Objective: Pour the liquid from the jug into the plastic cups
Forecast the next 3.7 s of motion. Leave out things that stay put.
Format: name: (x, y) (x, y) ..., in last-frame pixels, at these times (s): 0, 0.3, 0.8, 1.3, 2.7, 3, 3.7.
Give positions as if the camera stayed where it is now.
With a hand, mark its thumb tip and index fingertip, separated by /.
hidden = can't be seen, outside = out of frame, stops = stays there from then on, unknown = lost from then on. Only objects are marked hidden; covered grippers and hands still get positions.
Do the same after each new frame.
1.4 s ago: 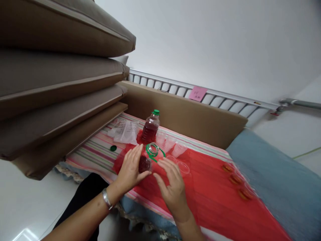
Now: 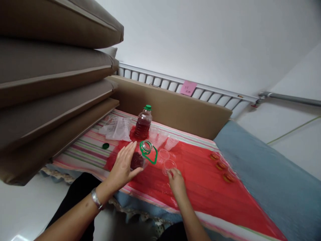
open plastic jug with green handle: (139, 159) (139, 158) (138, 160) (136, 161) (138, 168) (150, 169) (138, 166)
left hand: (141, 166)/(137, 143) (141, 165)/(136, 142) (139, 168)/(136, 145) (119, 159)/(122, 163) (114, 162)/(115, 159) unknown
right hand: (169, 170)/(166, 172) (168, 170)/(168, 167) (148, 164)/(149, 159) (155, 162)/(154, 162) (174, 171)/(168, 177) (169, 171)/(162, 176) (172, 170)/(162, 176)

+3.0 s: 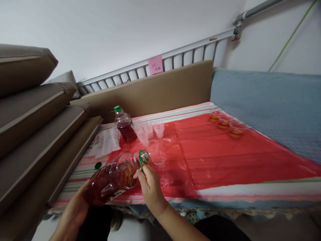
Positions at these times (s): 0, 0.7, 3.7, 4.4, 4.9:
open plastic jug with green handle: (114, 179) (113, 178) (117, 176) (120, 168) (123, 166)
right hand: (140, 169)/(137, 178) (142, 167)/(137, 177) (148, 162)/(143, 172) (138, 161)/(133, 170) (129, 168)/(124, 170)

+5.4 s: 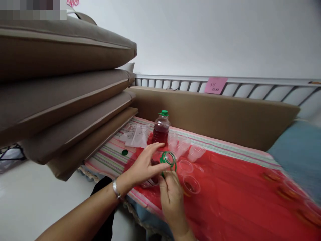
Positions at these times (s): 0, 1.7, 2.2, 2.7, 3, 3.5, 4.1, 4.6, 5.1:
open plastic jug with green handle: (153, 169) (153, 167) (153, 166) (152, 164) (151, 165) (146, 167) (145, 169) (145, 171) (153, 169)
clear plastic cup: (190, 187) (288, 227) outside outside outside stops
clear plastic cup: (185, 169) (185, 169) (185, 169) (185, 169) (185, 169) (184, 169) (186, 173) (187, 176) (187, 176)
left hand: (167, 165)/(165, 145) (160, 153)/(156, 142) unknown
right hand: (162, 177)/(156, 175) (283, 218)/(313, 219) outside outside (297, 213)/(302, 206) (185, 173)/(182, 173) (170, 172)/(168, 162) (155, 173)/(157, 178) (173, 171)/(175, 182)

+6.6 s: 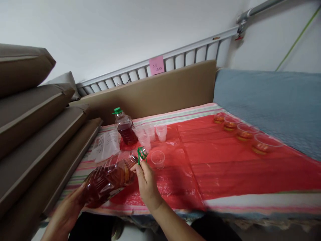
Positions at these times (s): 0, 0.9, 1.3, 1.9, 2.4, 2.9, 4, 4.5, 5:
open plastic jug with green handle: (111, 178) (114, 177) (115, 176) (116, 175) (115, 175) (115, 175) (115, 176) (120, 172) (123, 169)
left hand: (89, 182)/(94, 179) (90, 183)/(92, 181) (90, 183)/(91, 180) (89, 181)/(89, 178) (89, 181)/(88, 178) (88, 180)/(88, 178) (88, 181)/(87, 179) (101, 175)/(109, 174) (110, 168)/(110, 165)
right hand: (138, 164)/(133, 171) (143, 162)/(138, 168) (144, 162)/(139, 168) (145, 162)/(140, 168) (146, 162)/(141, 168) (146, 162)/(141, 168) (146, 161)/(141, 169) (140, 160)/(135, 166) (129, 170)/(122, 172)

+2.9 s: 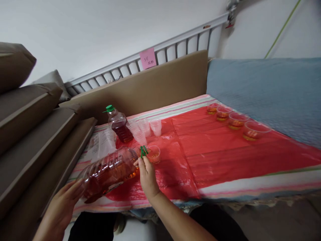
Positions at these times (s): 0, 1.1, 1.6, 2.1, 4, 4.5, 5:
open plastic jug with green handle: (110, 174) (110, 175) (115, 170) (118, 167) hidden hidden (98, 178)
clear plastic cup: (154, 155) (154, 155) (154, 155) (154, 155) (276, 147) (278, 147) (280, 147)
left hand: (83, 181)/(83, 179) (83, 182)/(82, 180) (97, 175)/(105, 173) (105, 167)/(106, 165) unknown
right hand: (141, 158)/(136, 165) (140, 157)/(136, 166) (132, 157)/(128, 163) (121, 168)/(115, 170) (270, 142)/(297, 132) unknown

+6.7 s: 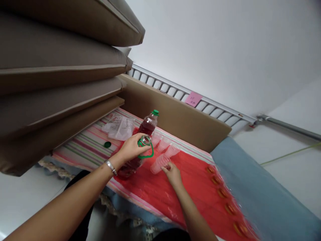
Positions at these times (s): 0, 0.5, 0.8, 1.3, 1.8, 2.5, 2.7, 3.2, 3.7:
stack of clear plastic cups: (160, 164) (160, 166) (175, 160) (167, 169) (169, 171) (175, 168) (175, 158) (160, 151) (159, 149)
right hand: (162, 167)/(164, 168) (163, 168)/(165, 170) (174, 167)/(176, 168) (168, 173)/(168, 172) (172, 175)/(171, 175) (178, 176)/(176, 176) (176, 166)/(176, 166) (157, 158)/(159, 160) (157, 155)/(159, 159)

